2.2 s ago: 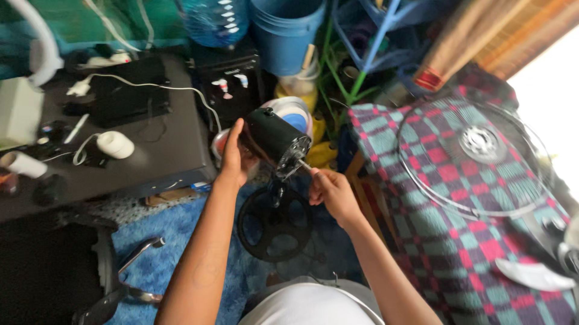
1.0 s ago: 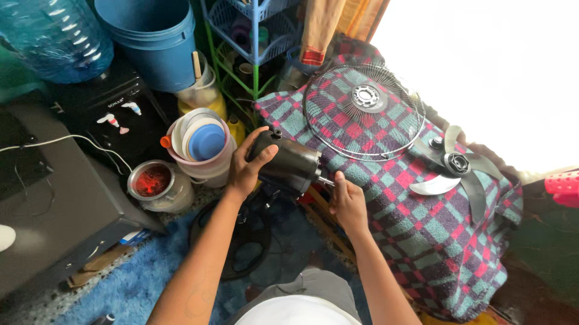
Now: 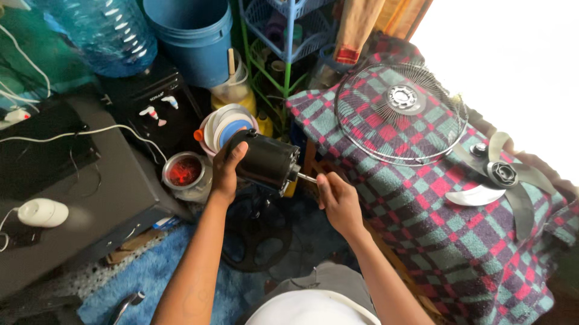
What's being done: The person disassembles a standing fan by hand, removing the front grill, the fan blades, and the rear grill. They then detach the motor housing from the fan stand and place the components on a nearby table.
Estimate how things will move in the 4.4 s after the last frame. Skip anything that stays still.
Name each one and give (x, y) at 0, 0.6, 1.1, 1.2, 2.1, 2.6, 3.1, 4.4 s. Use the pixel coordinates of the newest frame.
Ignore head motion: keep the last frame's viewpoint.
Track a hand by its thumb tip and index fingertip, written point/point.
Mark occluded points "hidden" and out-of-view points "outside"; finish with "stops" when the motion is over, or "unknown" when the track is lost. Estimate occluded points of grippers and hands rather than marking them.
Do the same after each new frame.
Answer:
black fan motor housing with control column: (267, 162) (263, 164) (264, 166) (263, 166) (269, 166) (268, 166) (269, 167) (224, 161)
left hand: (241, 145)/(244, 131) (237, 148)/(242, 136) (237, 149)/(241, 138) (237, 149)/(243, 139) (243, 149)/(251, 139) (242, 148)/(250, 141) (242, 148)/(250, 140) (213, 151)/(182, 134)
right hand: (321, 178)/(324, 196) (313, 179)/(317, 189) (312, 186)/(318, 189) (325, 173)/(321, 194) (323, 172)/(316, 196) (313, 191)/(318, 197) (313, 189)/(319, 193) (237, 143)/(230, 140)

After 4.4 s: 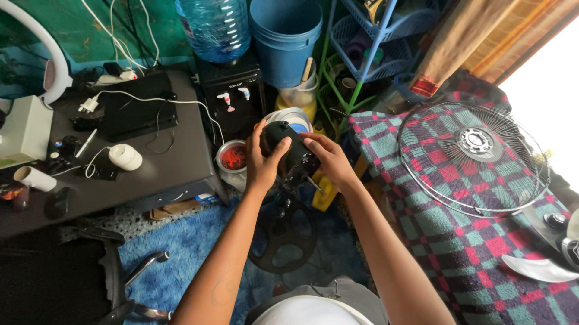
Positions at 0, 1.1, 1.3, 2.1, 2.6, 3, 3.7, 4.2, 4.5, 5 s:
black fan motor housing with control column: (292, 153) (282, 152) (282, 150) (285, 156) (285, 153) (287, 155) (269, 149) (281, 174) (294, 180) (280, 175)
left hand: (287, 142)/(264, 120) (260, 148)/(251, 140) (256, 152)/(263, 155) (267, 144)/(266, 141) (262, 142)/(269, 145) (254, 137)/(276, 131) (237, 140)/(260, 133) (289, 192)/(288, 184) (297, 196)/(287, 179) (297, 199)/(289, 188)
right hand: (309, 141)/(301, 137) (333, 188)/(320, 189) (323, 183)/(310, 186) (315, 190)/(309, 192) (316, 182)/(317, 175) (319, 158)/(297, 166) (303, 139)/(286, 154) (287, 190)/(282, 198) (283, 173)/(275, 180) (285, 165)/(269, 174)

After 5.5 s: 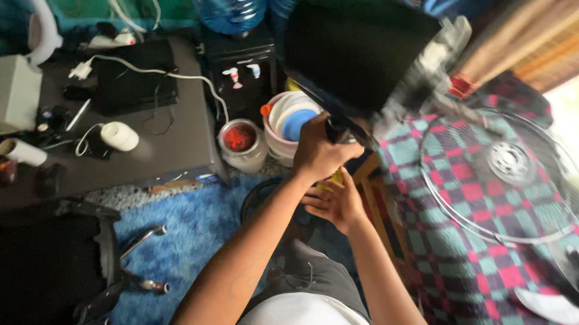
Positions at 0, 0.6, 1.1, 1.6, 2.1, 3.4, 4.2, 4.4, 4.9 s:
black fan motor housing with control column: (357, 77) (417, 98) (433, 169) (525, 192) (491, 156) (488, 153) outside outside outside
left hand: (360, 145)/(353, 135) (448, 195)/(443, 183) (477, 220)/(458, 209) (550, 269)/(538, 248) (546, 201)/(531, 199) (487, 227)/(460, 221) outside outside outside
right hand: (343, 169)/(315, 181) (458, 294)/(422, 245) (472, 311)/(461, 273) (517, 303)/(475, 270) (529, 290)/(494, 291) outside/(449, 289) outside/(556, 297) outside/(563, 293) (575, 264)/(547, 230)

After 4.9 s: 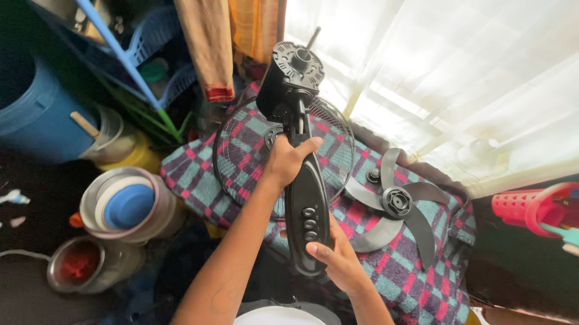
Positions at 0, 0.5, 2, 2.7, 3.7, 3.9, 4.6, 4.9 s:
black fan motor housing with control column: (295, 99) (298, 92) (347, 80) (293, 66) (342, 126) (359, 129) (378, 156) (386, 157)
left hand: (319, 140)/(312, 148) (309, 137)/(297, 134) (358, 122)/(351, 124) (293, 91)/(303, 111) (334, 173)/(330, 170) (339, 178)/(332, 177) (336, 202)/(346, 192) (331, 211)/(333, 212)
right hand: (310, 246)/(304, 206) (295, 190)/(277, 200) (333, 213)/(337, 181) (286, 205)/(319, 170) (394, 181)/(403, 152) (385, 154)/(433, 104) (442, 176)/(420, 146) (446, 174)/(430, 146)

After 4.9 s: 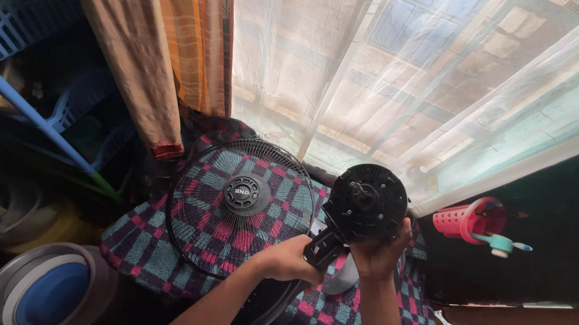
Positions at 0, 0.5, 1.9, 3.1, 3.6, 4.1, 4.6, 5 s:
black fan motor housing with control column: (356, 215) (364, 211) (340, 209) (366, 230) (337, 206) (321, 183) (319, 177) (318, 177)
left hand: (317, 283)/(317, 282) (325, 272)/(317, 260) (307, 288)/(313, 275) (311, 299)/(309, 294) (308, 275)/(307, 271) (320, 238)/(311, 237) (311, 242)/(309, 237) (309, 246)/(308, 241)
right hand: (409, 222)/(390, 196) (405, 214)/(376, 183) (402, 226)/(374, 192) (412, 175)/(369, 162) (390, 171)/(363, 159) (365, 152)/(356, 151) (365, 144)/(354, 145) (365, 142)/(352, 143)

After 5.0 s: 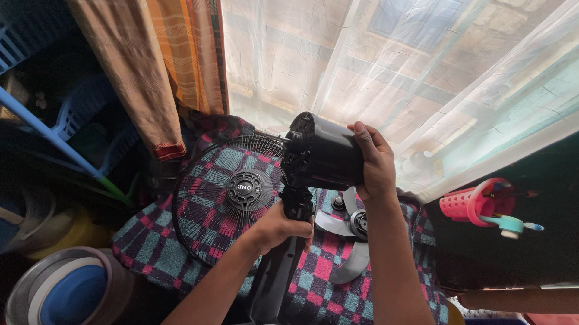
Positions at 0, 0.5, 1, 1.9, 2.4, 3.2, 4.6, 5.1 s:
black fan motor housing with control column: (317, 165) (310, 165) (312, 150) (325, 147) (328, 149) (364, 174) (329, 160) (352, 173)
left hand: (311, 234)/(309, 229) (310, 223)/(307, 223) (301, 216)/(301, 216) (295, 228)/(302, 225) (297, 232)/(306, 229) (347, 257)/(336, 252) (314, 210)/(299, 209) (322, 234)/(318, 228)
right hand: (362, 126)/(350, 129) (344, 144)/(345, 128) (338, 161)/(352, 115) (365, 157)/(365, 105) (374, 153)/(367, 99) (404, 136)/(365, 115) (375, 151)/(357, 139) (392, 176)/(370, 155)

